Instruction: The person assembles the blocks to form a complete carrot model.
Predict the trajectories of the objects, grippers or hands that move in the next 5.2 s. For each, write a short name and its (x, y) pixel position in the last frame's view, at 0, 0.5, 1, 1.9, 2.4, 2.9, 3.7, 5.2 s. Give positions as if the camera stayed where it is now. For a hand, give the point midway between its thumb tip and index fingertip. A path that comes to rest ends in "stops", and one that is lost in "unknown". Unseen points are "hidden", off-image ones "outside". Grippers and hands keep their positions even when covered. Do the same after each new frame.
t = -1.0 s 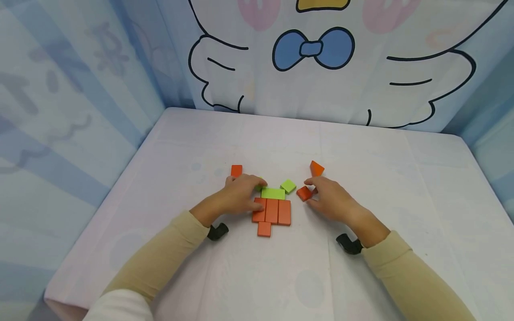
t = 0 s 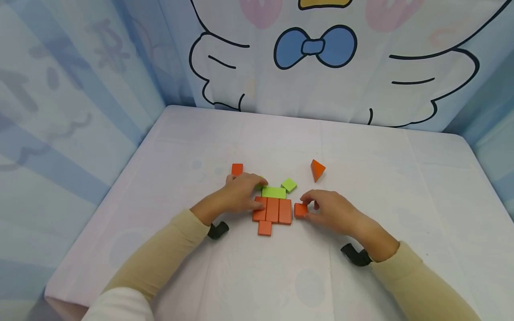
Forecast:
small orange square block: (300, 210) (286, 226) (284, 230) (279, 229) stops
left hand: (268, 194) (263, 193) (261, 193) (262, 194) (264, 196) (266, 203) (268, 197) (241, 170)
right hand: (305, 208) (290, 224) (289, 228) (283, 229) (284, 225) (284, 224) (287, 204) (284, 194)

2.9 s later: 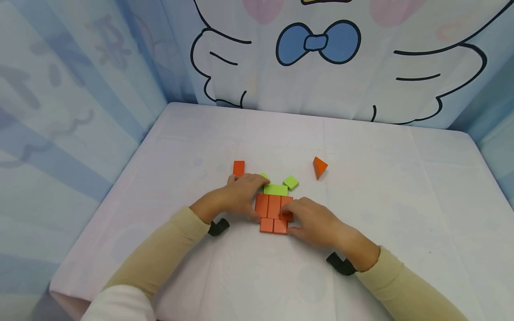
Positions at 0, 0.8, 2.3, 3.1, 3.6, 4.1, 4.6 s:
orange rectangular block: (239, 169) (239, 169) (239, 168) (238, 170) (253, 188) (262, 211) (271, 228)
left hand: (268, 201) (270, 195) (243, 167) (239, 169) (254, 187) (262, 209) (271, 227)
right hand: (285, 222) (289, 202) (285, 192) stops

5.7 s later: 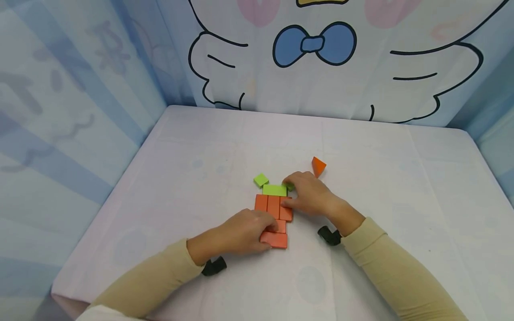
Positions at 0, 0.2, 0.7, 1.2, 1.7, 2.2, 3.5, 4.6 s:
orange triangular block: (318, 166) (318, 166) (318, 166) (318, 166) (318, 166) (318, 166) (317, 177) (308, 194)
left hand: (273, 237) (273, 237) (274, 234) (274, 233) (274, 231) (271, 210) (268, 196) (266, 199)

